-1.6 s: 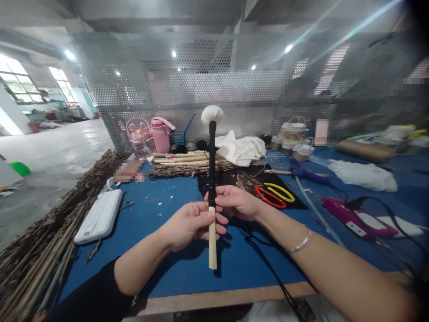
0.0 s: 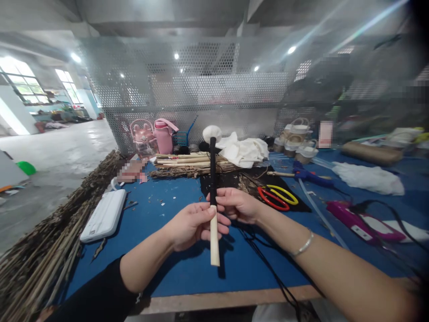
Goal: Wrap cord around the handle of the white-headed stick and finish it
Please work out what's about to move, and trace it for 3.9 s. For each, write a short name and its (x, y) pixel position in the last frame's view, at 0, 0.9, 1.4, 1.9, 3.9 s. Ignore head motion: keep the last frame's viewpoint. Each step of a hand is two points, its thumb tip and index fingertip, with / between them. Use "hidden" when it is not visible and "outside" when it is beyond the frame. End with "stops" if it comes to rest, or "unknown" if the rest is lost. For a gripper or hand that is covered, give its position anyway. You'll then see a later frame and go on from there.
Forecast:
white-headed wooden stick: (213, 195) (211, 199) (210, 200) (209, 200) (186, 187)
black cord: (261, 258) (260, 259) (260, 262) (263, 264) (252, 276)
left hand: (220, 208)/(223, 212) (225, 217)/(213, 224) (221, 214)/(220, 220) (218, 212)/(208, 200) (192, 192)/(189, 197)
right hand: (214, 199)/(211, 201) (207, 203)/(214, 207) (209, 201)/(214, 206) (207, 203)/(214, 205) (295, 250)/(299, 262)

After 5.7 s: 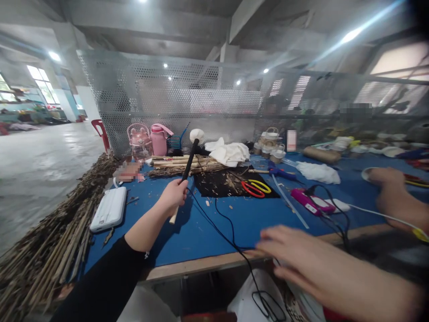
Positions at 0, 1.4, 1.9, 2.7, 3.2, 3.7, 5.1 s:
white-headed wooden stick: (185, 177) (194, 189) (196, 188) (202, 191) (207, 185) (206, 185) (203, 185)
black cord: (233, 245) hidden (233, 236) (238, 241) (239, 236) (238, 234) (240, 237)
left hand: (190, 181)/(188, 185) (182, 178)/(197, 187) (188, 182)/(199, 190) (208, 199)/(209, 203) (217, 196)/(210, 199) (214, 194)/(213, 198) (215, 199)/(215, 201)

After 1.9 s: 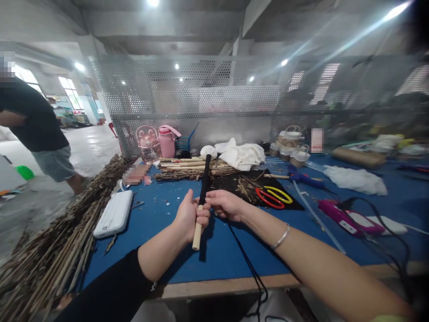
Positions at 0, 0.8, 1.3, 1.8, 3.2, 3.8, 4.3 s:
white-headed wooden stick: (202, 197) (209, 200) (215, 193) (214, 194) (211, 194) stops
black cord: (245, 258) (251, 265) (252, 258) (251, 256) (253, 261) (252, 259) (258, 265)
left hand: (194, 190)/(205, 199) (216, 210)/(217, 216) (227, 207)/(218, 211) (223, 204)/(222, 209) (224, 211)/(224, 214) (227, 208)/(217, 211) (228, 211)/(220, 216)
right hand: (203, 201)/(208, 202) (209, 206)/(214, 207) (213, 198)/(220, 201) (215, 198)/(220, 202) (215, 202)/(219, 204) (214, 200)/(214, 202) (212, 202)/(216, 205)

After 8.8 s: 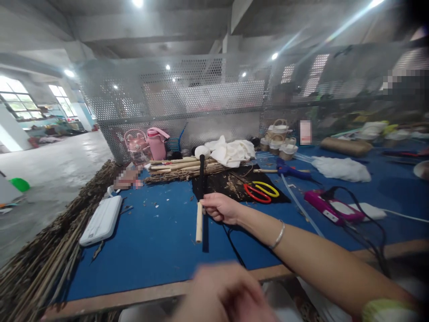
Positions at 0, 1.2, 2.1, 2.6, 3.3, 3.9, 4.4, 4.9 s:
black cord: (236, 250) (238, 250) (242, 251) (242, 244) (237, 239) (240, 243) (244, 245) (242, 240)
left hand: (258, 300)/(261, 305) (215, 211)/(208, 217) (214, 212)/(202, 218) (214, 205)/(212, 211) (211, 201)/(205, 212) (211, 203)/(203, 213) (212, 205)/(203, 213) (211, 205)/(201, 210)

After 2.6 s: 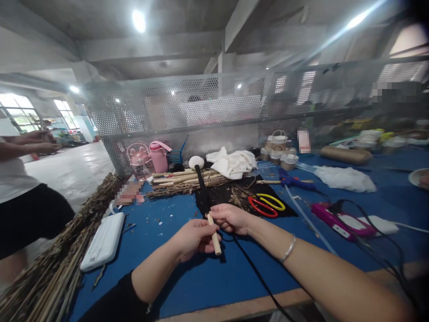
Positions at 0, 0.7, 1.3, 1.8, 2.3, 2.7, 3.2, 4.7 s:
black cord: (253, 268) (248, 263) (251, 267) (256, 270) (253, 263) (249, 263) (255, 275) (263, 272)
left hand: (222, 225)/(219, 231) (219, 221)/(212, 231) (218, 223)/(210, 233) (220, 225)/(210, 232) (218, 224)/(207, 229) (218, 223)/(213, 232) (216, 221)/(207, 229) (219, 229)/(208, 231)

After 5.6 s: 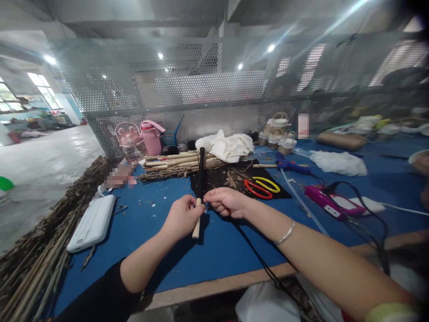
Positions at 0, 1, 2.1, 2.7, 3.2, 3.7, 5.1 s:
black cord: (258, 255) (255, 255) (254, 251) (254, 249) (255, 251) (249, 245) (251, 252)
left hand: (203, 205)/(198, 209) (210, 202)/(199, 211) (208, 201)/(201, 212) (210, 203)/(200, 214) (213, 204)/(205, 215) (210, 200)/(201, 207) (206, 199)/(199, 218)

